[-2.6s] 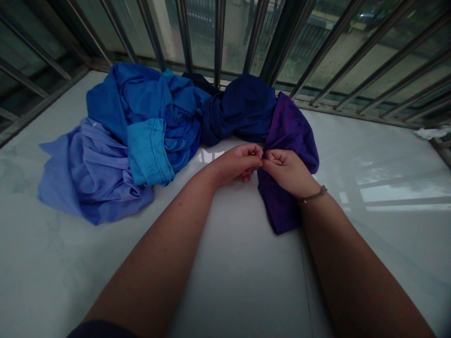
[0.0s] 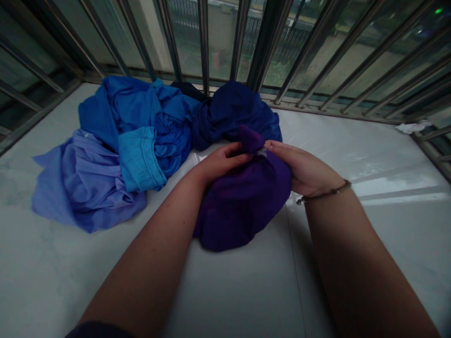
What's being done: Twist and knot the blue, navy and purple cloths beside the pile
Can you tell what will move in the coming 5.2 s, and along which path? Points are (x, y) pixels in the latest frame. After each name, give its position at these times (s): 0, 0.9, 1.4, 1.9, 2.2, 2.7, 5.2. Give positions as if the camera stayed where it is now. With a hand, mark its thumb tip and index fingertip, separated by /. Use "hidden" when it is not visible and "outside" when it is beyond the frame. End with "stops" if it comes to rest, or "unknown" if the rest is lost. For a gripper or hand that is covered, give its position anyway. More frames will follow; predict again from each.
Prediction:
purple cloth: (245, 195) (258, 203) (241, 189) (258, 161) (256, 166) (247, 185) (271, 191)
left hand: (255, 158)/(251, 150) (248, 182)/(262, 170) (231, 126)/(238, 128) (216, 124)/(228, 120) (238, 134)/(241, 131) (249, 151)/(248, 149) (226, 126)/(242, 131)
right hand: (262, 145)/(260, 150) (289, 140)/(275, 141) (254, 161)/(238, 163) unknown

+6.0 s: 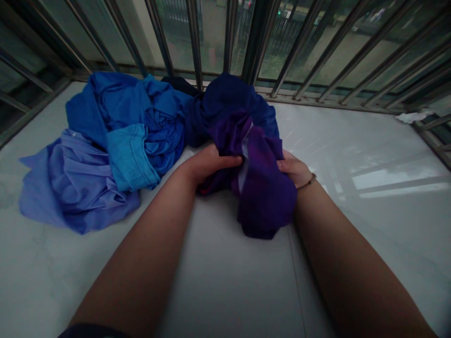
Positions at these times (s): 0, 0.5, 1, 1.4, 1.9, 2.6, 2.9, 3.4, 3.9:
purple cloth: (254, 174) (243, 156) (250, 141) (277, 137) (243, 149) (254, 222) (251, 218) (249, 214) (231, 189)
navy cloth: (231, 98) (231, 98) (231, 98) (231, 98) (231, 98) (231, 98) (216, 97) (186, 104) (186, 104)
left hand: (249, 166)/(251, 143) (220, 131)/(231, 129) (242, 135)/(244, 127) (235, 131)/(241, 138) (230, 127)/(242, 140) (253, 156)/(261, 140) (233, 135)/(228, 117) (190, 195)/(178, 169) (207, 251)/(194, 211)
right hand: (271, 162)/(260, 148) (283, 131)/(259, 124) (303, 123)/(274, 107) (269, 135)/(298, 112) (238, 163)/(228, 152) (283, 184)/(257, 193) (273, 189)/(246, 192) (258, 184)/(236, 184) (234, 173)/(223, 159)

